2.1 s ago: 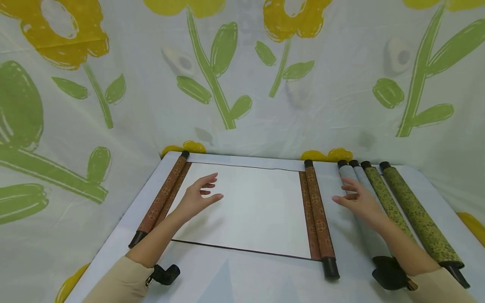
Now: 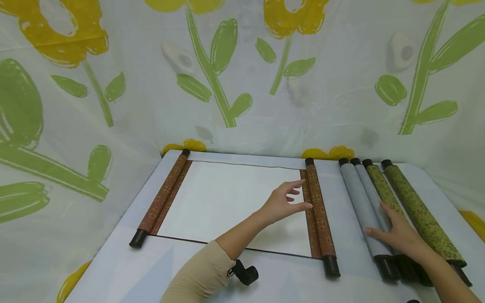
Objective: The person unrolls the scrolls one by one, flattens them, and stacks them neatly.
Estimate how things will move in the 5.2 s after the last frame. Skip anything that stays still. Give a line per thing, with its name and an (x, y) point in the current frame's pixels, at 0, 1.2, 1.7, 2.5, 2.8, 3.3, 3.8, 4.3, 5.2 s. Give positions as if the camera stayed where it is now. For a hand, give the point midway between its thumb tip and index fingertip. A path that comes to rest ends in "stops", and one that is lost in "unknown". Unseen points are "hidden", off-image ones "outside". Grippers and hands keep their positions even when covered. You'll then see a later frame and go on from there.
grey scroll with black end caps: (368, 209) (368, 209) (368, 209) (366, 208) (363, 207) (358, 205) (360, 204) (351, 199) (318, 188)
left hand: (307, 193) (361, 204) (364, 218) (380, 232) (376, 232) (369, 229) (366, 228) (358, 225) (325, 211)
right hand: (375, 214) (375, 215) (379, 214) (375, 220) (368, 216) (363, 214) (361, 211) (351, 206) (318, 196)

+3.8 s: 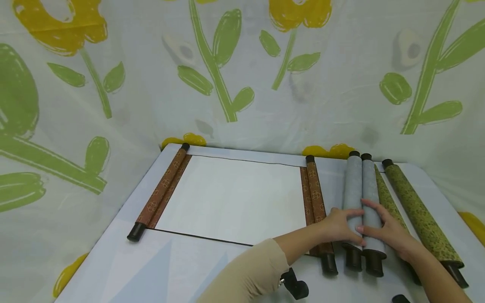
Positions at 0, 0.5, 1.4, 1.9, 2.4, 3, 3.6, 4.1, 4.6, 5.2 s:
grey scroll with black end caps: (361, 203) (353, 198) (321, 187) (310, 187) (303, 190) (302, 191) (301, 195) (300, 193) (297, 193) (295, 194)
left hand: (366, 227) (358, 224) (326, 209) (313, 209) (302, 209) (296, 204) (292, 204) (296, 204) (285, 203) (287, 203)
right hand: (361, 210) (351, 205) (319, 194) (309, 194) (306, 196) (302, 193) stops

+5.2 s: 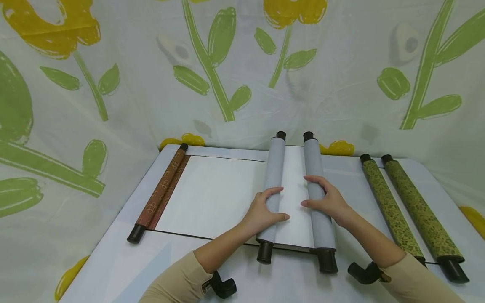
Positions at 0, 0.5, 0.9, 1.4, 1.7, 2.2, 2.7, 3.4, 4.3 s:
left hand: (285, 202) (276, 202) (273, 199) (269, 200) (266, 198) (267, 197) (261, 196) (261, 197) (250, 193)
right hand: (303, 190) (307, 190) (310, 190) (309, 190) (312, 189) (311, 189) (311, 190) (314, 188) (321, 189)

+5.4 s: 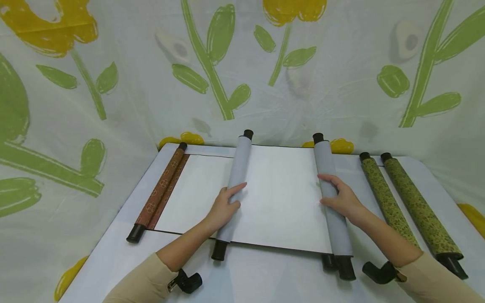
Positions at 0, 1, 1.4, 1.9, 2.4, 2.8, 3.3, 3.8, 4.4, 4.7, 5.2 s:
left hand: (240, 193) (236, 194) (229, 193) (231, 195) (226, 190) (227, 192) (218, 190) (215, 188) stops
right hand: (319, 188) (319, 187) (325, 187) (320, 189) (324, 188) (328, 186) (330, 185) stops

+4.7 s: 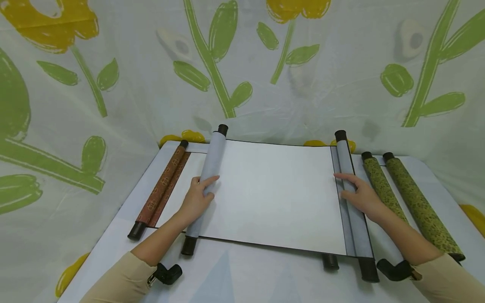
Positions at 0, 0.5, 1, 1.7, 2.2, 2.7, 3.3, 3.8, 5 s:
grey scroll with black end caps: (278, 192) (277, 193) (278, 192) (275, 193) (275, 192) (274, 191) (272, 190) (272, 191) (259, 192)
left hand: (213, 185) (214, 188) (207, 184) (206, 183) (199, 179) (200, 180) (195, 179) (195, 179) (180, 176)

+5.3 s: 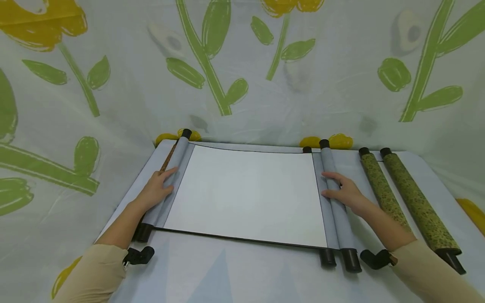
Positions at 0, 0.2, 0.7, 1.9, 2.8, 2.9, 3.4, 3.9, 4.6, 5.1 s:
left hand: (171, 177) (170, 177) (168, 178) (176, 170) (211, 161) (216, 160) (247, 164) (285, 162) (322, 172) (345, 200)
right hand: (322, 183) (319, 184) (316, 180) (327, 177) (361, 162) (366, 164) (387, 171) (410, 176) (429, 191) (423, 198)

